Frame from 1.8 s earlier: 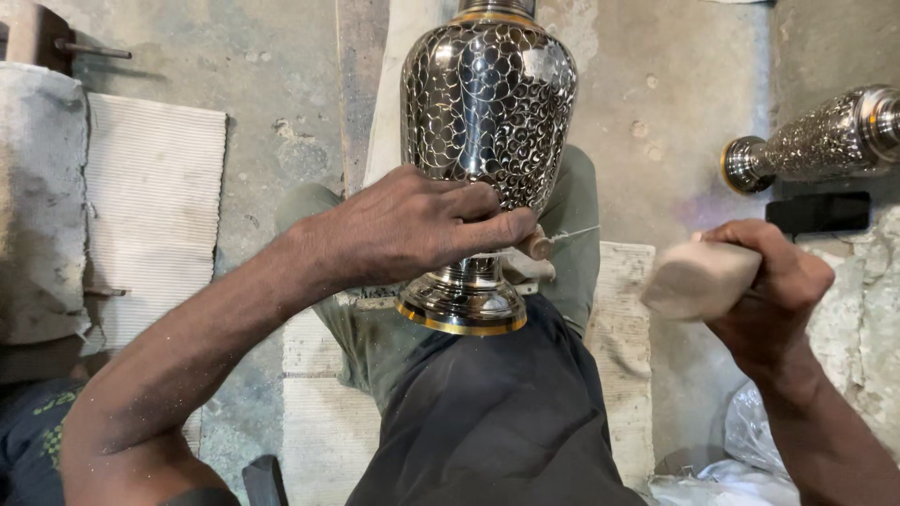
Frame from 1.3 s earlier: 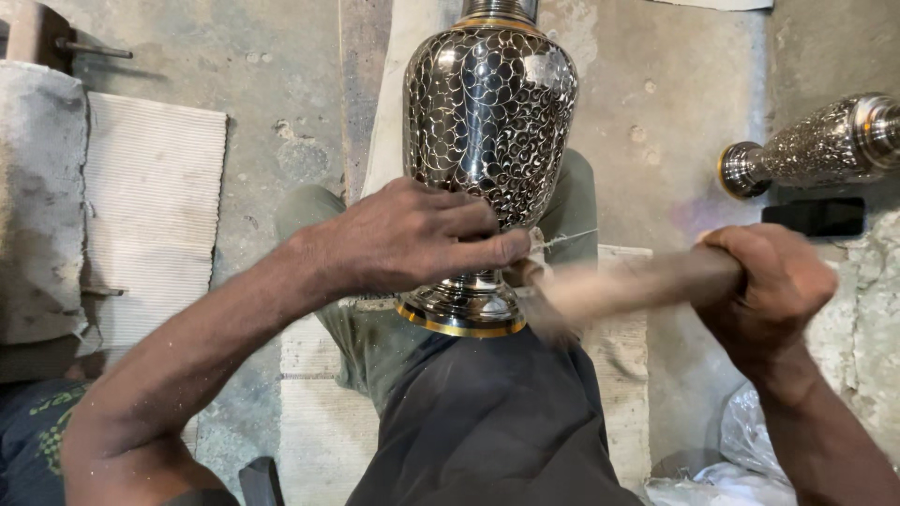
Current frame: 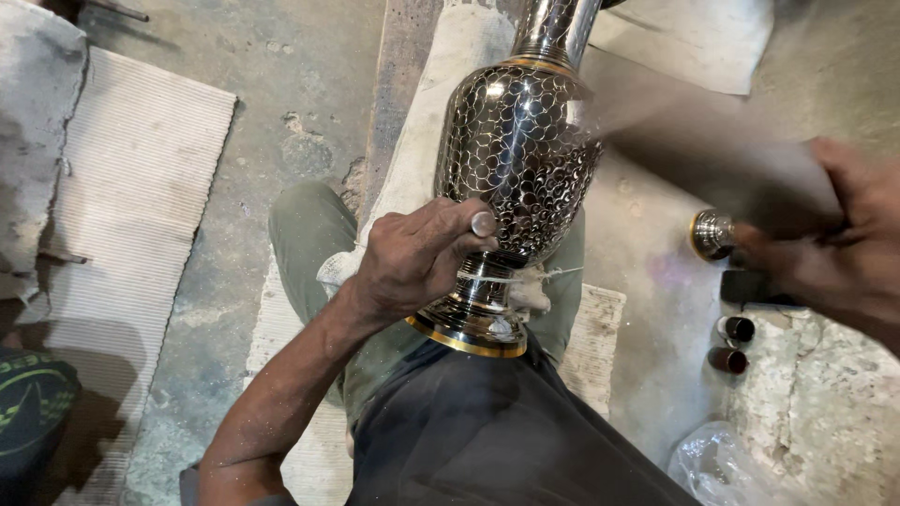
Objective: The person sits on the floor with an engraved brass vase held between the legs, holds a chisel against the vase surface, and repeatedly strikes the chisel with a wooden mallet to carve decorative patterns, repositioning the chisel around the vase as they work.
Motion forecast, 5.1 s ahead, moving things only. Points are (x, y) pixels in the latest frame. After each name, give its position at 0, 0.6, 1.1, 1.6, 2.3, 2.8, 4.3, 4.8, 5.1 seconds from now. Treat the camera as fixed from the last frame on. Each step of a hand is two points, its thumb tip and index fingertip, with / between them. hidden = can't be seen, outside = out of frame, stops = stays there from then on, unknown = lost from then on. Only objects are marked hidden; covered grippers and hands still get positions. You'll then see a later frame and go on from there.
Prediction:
small metal chisel: (482, 226) (490, 225) hidden hidden (501, 200) hidden (497, 191) (504, 172) (516, 185)
wooden mallet stick: (710, 152) (672, 188) (655, 219) (668, 196) (860, 86) (664, 200) (707, 173) (700, 183) (876, 170)
left hand: (464, 235)/(483, 206) (456, 230)/(486, 198) (461, 227)/(492, 202) (482, 219)/(491, 186) (466, 213)/(496, 177) (464, 211)/(497, 168) (494, 216)/(505, 175) (477, 192)/(510, 163) (461, 196)/(509, 163)
right hand: (757, 226)/(760, 168) (754, 225)/(758, 189) (773, 222)/(782, 180) (798, 206)/(810, 175) (796, 201)/(803, 169) (774, 218)/(786, 185) (779, 205)/(779, 173) (797, 214)/(806, 156) (755, 204)/(778, 158)

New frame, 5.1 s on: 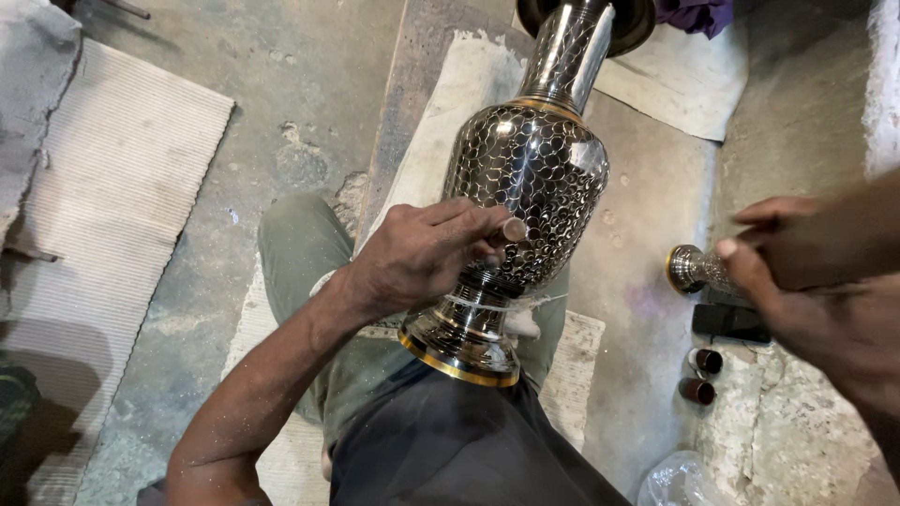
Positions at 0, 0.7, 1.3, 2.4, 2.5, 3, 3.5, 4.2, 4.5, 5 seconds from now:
small metal chisel: (512, 231) (495, 228) (491, 235) (518, 219) (520, 220) (532, 223) (534, 227) (536, 236) (539, 237) (544, 208)
wooden mallet stick: (837, 239) (685, 192) (641, 212) (791, 233) (653, 241) (846, 208) (684, 244) (665, 234) (707, 241) (685, 235)
left hand: (458, 236)/(506, 210) (457, 241)/(495, 213) (446, 237)/(497, 213) (472, 227)/(517, 200) (474, 227)/(516, 204) (486, 228)/(531, 205) (489, 235)/(527, 209) (494, 237)/(531, 217) (490, 232)/(535, 214) (495, 210)/(546, 200)
right hand: (730, 261)/(751, 220) (700, 261)/(719, 224) (705, 250)/(711, 224) (717, 262)/(736, 242) (742, 274)/(758, 232) (726, 268)/(739, 234) (723, 259)/(753, 229) (709, 259)/(743, 231) (714, 267)/(747, 234) (732, 252)/(749, 226)

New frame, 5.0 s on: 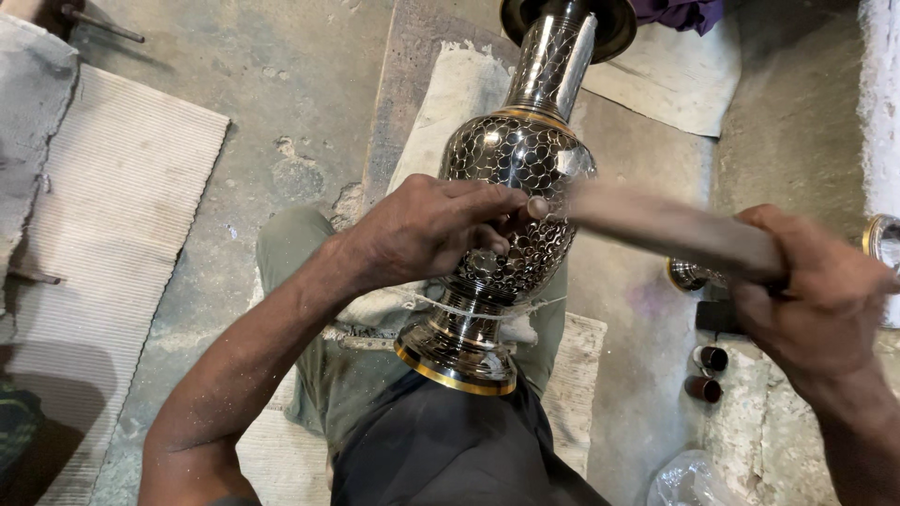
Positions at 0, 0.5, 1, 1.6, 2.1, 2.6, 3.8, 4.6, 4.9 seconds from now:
small metal chisel: (532, 211) (542, 203) (541, 198) (542, 210) (542, 214) (543, 186) (564, 239) (548, 241) (558, 267)
wooden mallet stick: (675, 231) (828, 189) (761, 196) (684, 205) (697, 229) (685, 222) (707, 290) (637, 262) (637, 291)
left hand: (484, 215)/(533, 204) (490, 213)/(541, 189) (486, 214)/(539, 190) (488, 212)/(540, 202) (483, 221)/(535, 206) (509, 224)/(539, 194) (524, 260)/(568, 227) (522, 245)/(566, 230) (528, 248)/(577, 240)
right hand: (723, 246)/(738, 220) (723, 243)/(752, 219) (701, 250)/(727, 215) (699, 250)/(718, 220) (704, 251)/(731, 228) (716, 249)/(728, 225) (666, 289)/(681, 284) (675, 295)/(692, 294) (672, 315)/(698, 308)

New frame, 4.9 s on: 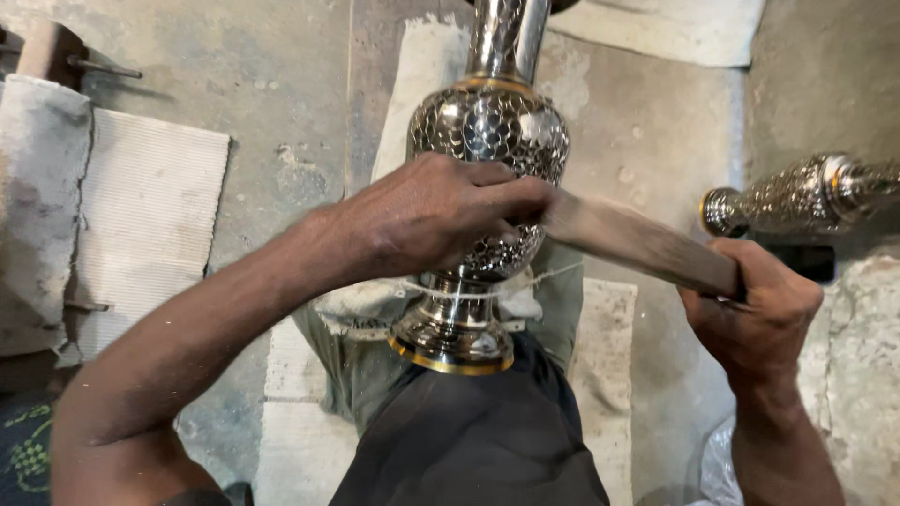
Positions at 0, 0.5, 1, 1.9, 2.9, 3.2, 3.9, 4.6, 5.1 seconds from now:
small metal chisel: (544, 231) (569, 273) (567, 260) hidden (530, 258) (544, 261) (553, 263) (547, 265) (557, 271)
wooden mallet stick: (644, 245) (715, 316) (766, 312) (620, 259) (673, 291) (653, 287) (737, 299) (665, 280) (765, 308)
left hand: (508, 216)/(557, 199) (515, 246)/(568, 245) (512, 237)/(569, 235) (522, 245)/(571, 243) (480, 248)/(543, 242) (484, 239)/(542, 237) (501, 247)/(555, 244) (506, 259)/(557, 253) (509, 259)/(565, 251)
right hand: (685, 265)/(713, 254) (628, 283)/(653, 278) (634, 281)/(642, 285) (626, 277)/(642, 284) (633, 289)/(657, 274) (633, 280)/(661, 270) (673, 264)/(696, 265) (700, 273)/(711, 278) (706, 274)/(718, 283)

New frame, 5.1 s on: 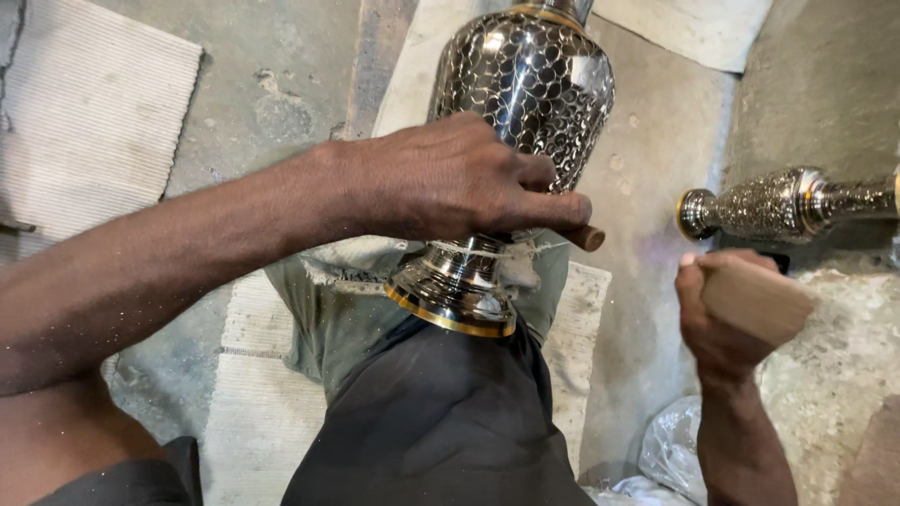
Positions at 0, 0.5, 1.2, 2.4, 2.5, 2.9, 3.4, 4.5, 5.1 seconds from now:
small metal chisel: (582, 236) (572, 229) (582, 205) (580, 219) (581, 220) (590, 183) (593, 204) (600, 199) (579, 192)
wooden mallet stick: (755, 298) (658, 263) (726, 249) (776, 299) (687, 253) (760, 262) (759, 249) (815, 285) (674, 234)
left hand: (531, 218)/(594, 215) (538, 220)/(603, 214) (527, 191)/(592, 185) (521, 198)/(590, 203) (525, 204)/(587, 202) (541, 188)/(594, 174) (537, 190)/(595, 181) (541, 187)/(602, 182) (550, 180)/(594, 168)
right hand: (703, 261)/(713, 270) (713, 263)/(719, 270) (704, 267)/(733, 278) (716, 262)/(734, 262) (716, 268)/(727, 269) (708, 266)/(736, 253) (718, 255)/(738, 252) (710, 253)/(727, 254) (710, 255)/(729, 254)

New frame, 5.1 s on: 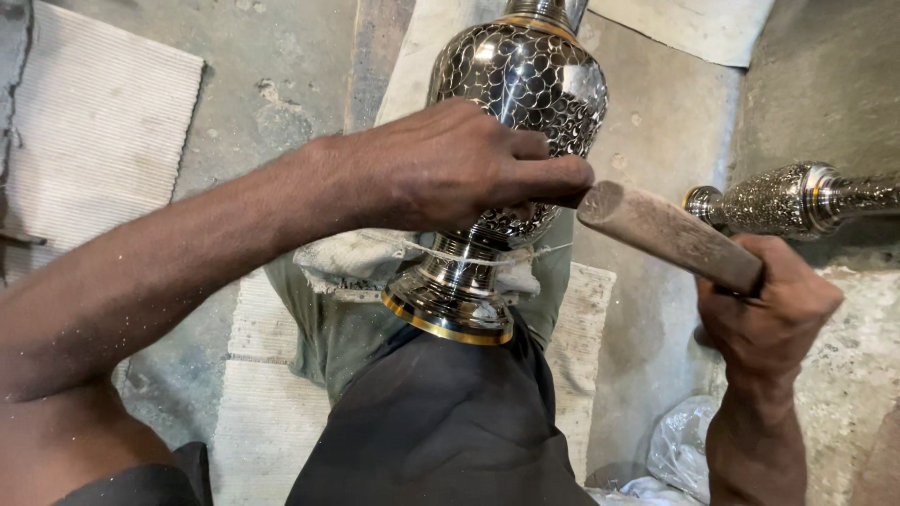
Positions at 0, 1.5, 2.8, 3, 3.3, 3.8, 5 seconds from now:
small metal chisel: (568, 200) (561, 158) (586, 222) (588, 224) (585, 229) (591, 232) (602, 243)
wooden mallet stick: (671, 236) (611, 129) (639, 240) (643, 241) (665, 274) (690, 274) (680, 319)
left hand: (538, 188)/(582, 175) (522, 189)/(565, 151) (542, 187)/(587, 186) (546, 196)/(593, 190) (540, 197)/(575, 196) (560, 209)/(591, 202) (588, 233)/(587, 221)
right hand: (707, 258)/(726, 256) (675, 220)/(700, 195) (618, 251)/(640, 245) (616, 251)/(638, 245) (629, 246)/(653, 242) (615, 245)/(638, 249) (604, 285)/(624, 284)

